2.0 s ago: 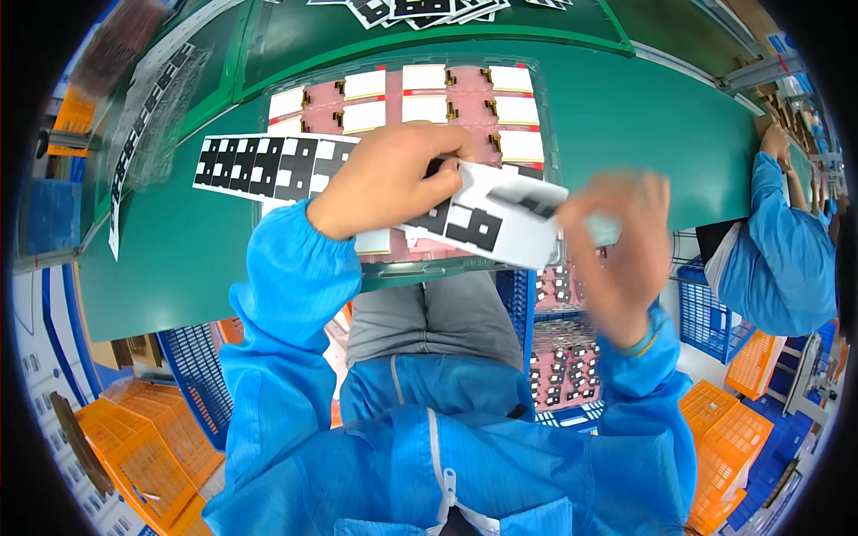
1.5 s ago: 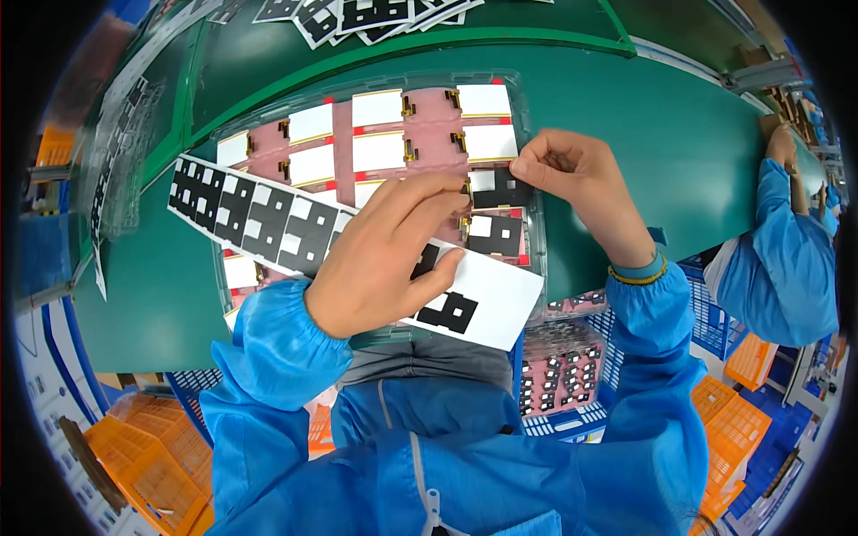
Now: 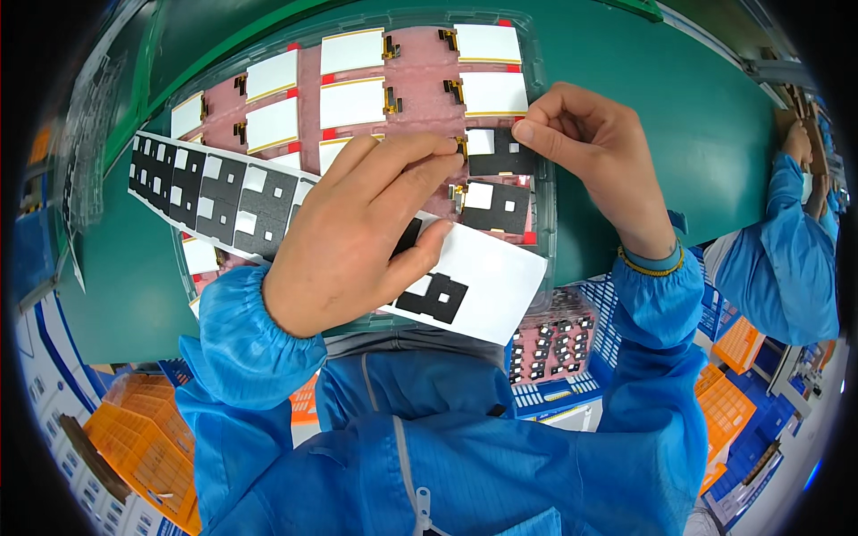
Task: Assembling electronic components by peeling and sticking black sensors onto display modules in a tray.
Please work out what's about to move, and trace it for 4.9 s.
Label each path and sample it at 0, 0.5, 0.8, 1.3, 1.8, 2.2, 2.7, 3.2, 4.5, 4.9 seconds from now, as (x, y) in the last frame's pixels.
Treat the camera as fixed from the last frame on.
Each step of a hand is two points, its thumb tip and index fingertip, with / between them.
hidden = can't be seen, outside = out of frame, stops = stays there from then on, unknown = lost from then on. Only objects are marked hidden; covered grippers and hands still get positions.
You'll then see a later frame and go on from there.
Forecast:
long white backing sheet of black stickers: (317, 226) (314, 227) (303, 219) (279, 227) (277, 226) (307, 223) (295, 215) (315, 207) (324, 213) (323, 212)
black sensor sticker: (432, 296) (431, 294) (435, 289) (437, 268) (426, 273) (437, 350) (525, 101) (494, 96) stops
right hand: (514, 129)/(524, 135) (520, 131)/(542, 117) (496, 228)/(522, 199) (490, 265)/(507, 246) (472, 264)/(485, 255) (484, 357)/(493, 360) (552, 60)/(546, 76) (512, 69)/(516, 80) (510, 72)/(520, 81) (509, 75)/(524, 81)

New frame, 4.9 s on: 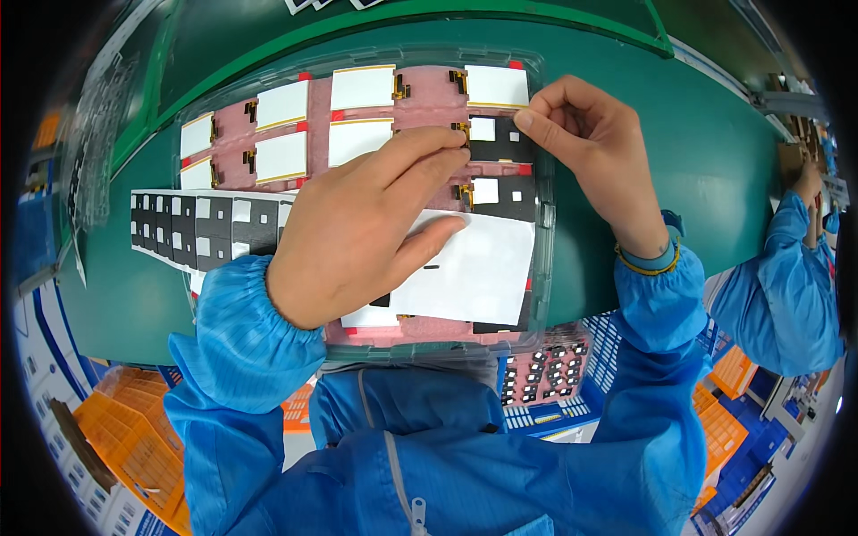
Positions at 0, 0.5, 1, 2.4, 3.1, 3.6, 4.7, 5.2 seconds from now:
long white backing sheet of black stickers: (328, 248) (306, 243) (300, 237) (328, 233) (351, 204) (352, 207) (346, 210) (183, 438)
black sensor sticker: hidden hidden (389, 208) (509, 67) (496, 94) stops
left hand: (448, 226)/(460, 158) (450, 218)/(463, 171) (394, 263)/(401, 197) (398, 163)/(409, 155) (435, 186)/(451, 110) (441, 187)/(454, 110) (443, 176)/(461, 109) unknown
right hand: (517, 117)/(531, 124) (531, 139)/(557, 127) (541, 231)/(563, 204) (548, 41)/(546, 59) (510, 69)/(519, 79) (509, 71)/(522, 80) (510, 77)/(513, 50) (552, 187)/(564, 133)

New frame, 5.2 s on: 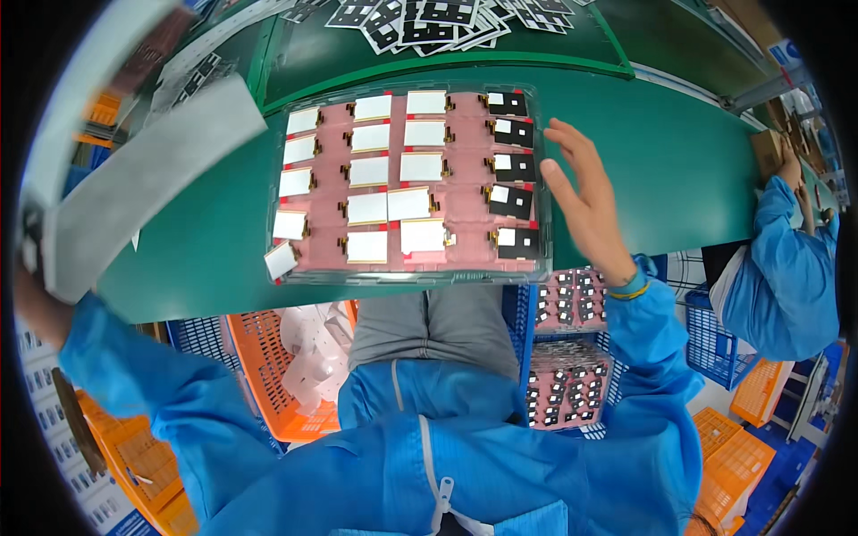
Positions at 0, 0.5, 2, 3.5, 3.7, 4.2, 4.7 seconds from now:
long white backing sheet of black stickers: (221, 354) (147, 460) (325, 373) (374, 360) (374, 360) (396, 338) (381, 368)
black sensor sticker: hidden hidden (294, 360) (367, 350) (365, 350) (379, 373) (392, 340)
right hand: (547, 161)/(553, 131) (499, 149)/(523, 119) (373, 364)/(369, 346) (390, 346)/(391, 334) (389, 345)/(388, 336) (404, 387)/(397, 378) (419, 333)/(422, 329)

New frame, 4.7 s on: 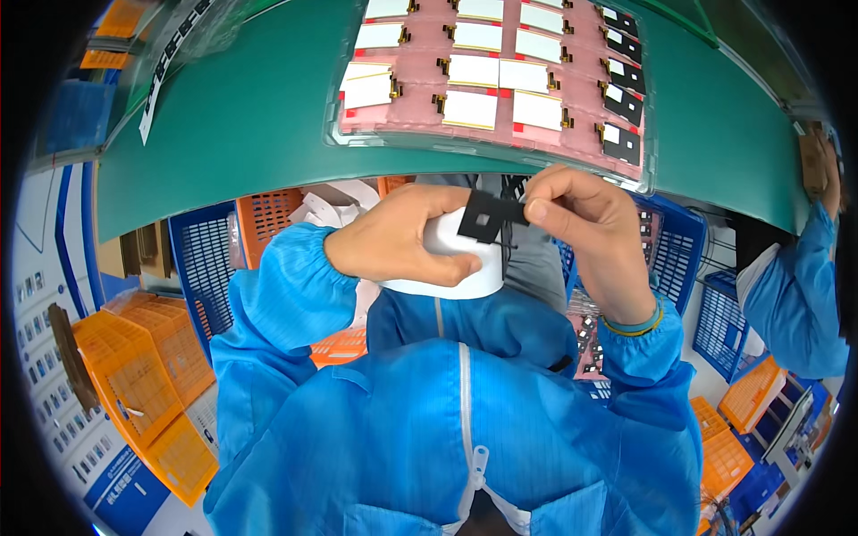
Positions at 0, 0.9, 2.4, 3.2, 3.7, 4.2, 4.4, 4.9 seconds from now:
long white backing sheet of black stickers: (456, 261) (451, 218) (415, 142) (419, 139) (414, 147) (412, 148) (446, 184) (425, 248)
black sensor sticker: (492, 217) (578, 92) (538, 109) (539, 113) (536, 121) stops
white display module: (524, 76) (524, 76) (524, 76) (524, 76) (524, 76) (531, 82) (544, 79) (549, 81)
left hand: (470, 269)/(482, 227) (462, 261)/(459, 198) (488, 184)/(514, 135) (486, 184)/(514, 135) (494, 180)/(515, 133) (504, 171)/(517, 129) (486, 147)/(483, 118) (386, 257)/(378, 210)
right hand: (531, 210)/(531, 207) (612, 89)/(608, 92) (561, 101)/(570, 107) (556, 109)/(569, 109) (560, 109)/(569, 96) (526, 92)/(526, 69) (526, 109)/(534, 74) (468, 242)/(452, 212)

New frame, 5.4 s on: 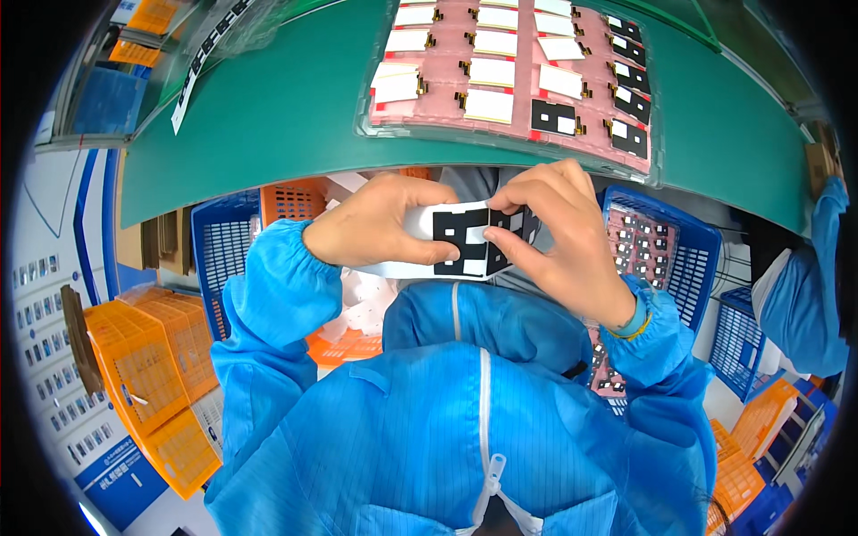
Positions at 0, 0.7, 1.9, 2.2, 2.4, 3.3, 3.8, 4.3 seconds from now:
long white backing sheet of black stickers: (449, 241) (453, 239) (425, 110) (441, 102) (442, 104) (441, 98) (443, 103) (416, 100)
black sensor sticker: (460, 225) (467, 221) (561, 81) (564, 93) (562, 93) (560, 93) (559, 92) (550, 89)
left hand: (451, 261)/(452, 229) (462, 253)/(466, 220) (503, 132)/(509, 106) (517, 131)/(536, 99) (514, 136)/(537, 102) (517, 132)/(536, 101) (519, 130)/(535, 102) (499, 106)/(493, 83)
right hand: (497, 234)/(504, 208) (496, 221)/(506, 210) (579, 67)/(588, 74) (576, 78)/(586, 85) (576, 79)/(587, 86) (575, 83)/(587, 87) (574, 86)/(584, 81) (559, 88)/(568, 78)

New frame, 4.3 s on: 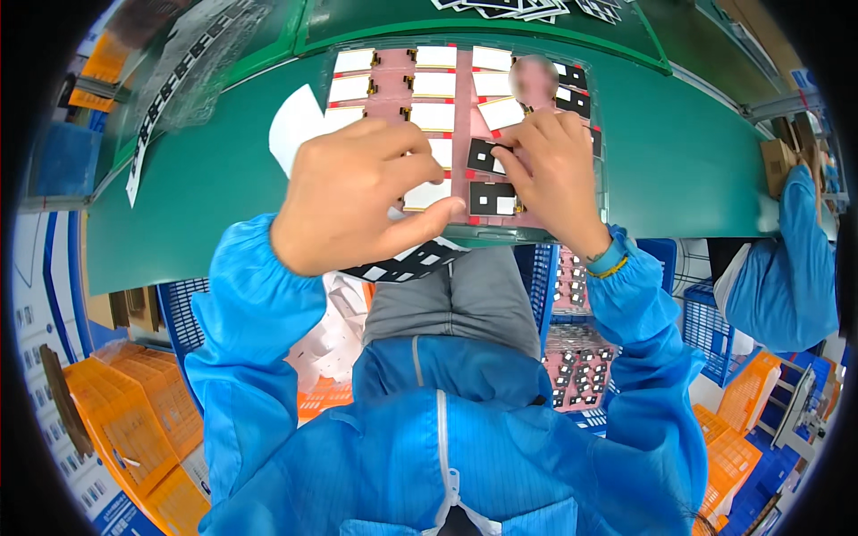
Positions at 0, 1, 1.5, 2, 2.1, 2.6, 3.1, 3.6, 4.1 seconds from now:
long white backing sheet of black stickers: (355, 208) (375, 331) (373, 312) (356, 207) (381, 185) (374, 165) stops
black sensor sticker: hidden (391, 359) (461, 230) (525, 110) (511, 103) (508, 96) (497, 110) (495, 126) (492, 126)
left hand: (437, 203)/(430, 179) (381, 343)/(381, 319) (383, 309)/(383, 284) (422, 242)/(430, 220) (463, 214)/(451, 180) (454, 184)/(468, 141) (460, 175)/(472, 135) (458, 186)/(472, 146) (455, 184)/(472, 145)
right hand: (500, 154)/(509, 144) (420, 347)/(417, 331) (446, 356)/(449, 345) (551, 97)/(549, 104) (533, 90)/(534, 94) (521, 109)/(531, 95) (515, 100)/(525, 104) (510, 111)/(518, 113) (506, 112)/(516, 113)

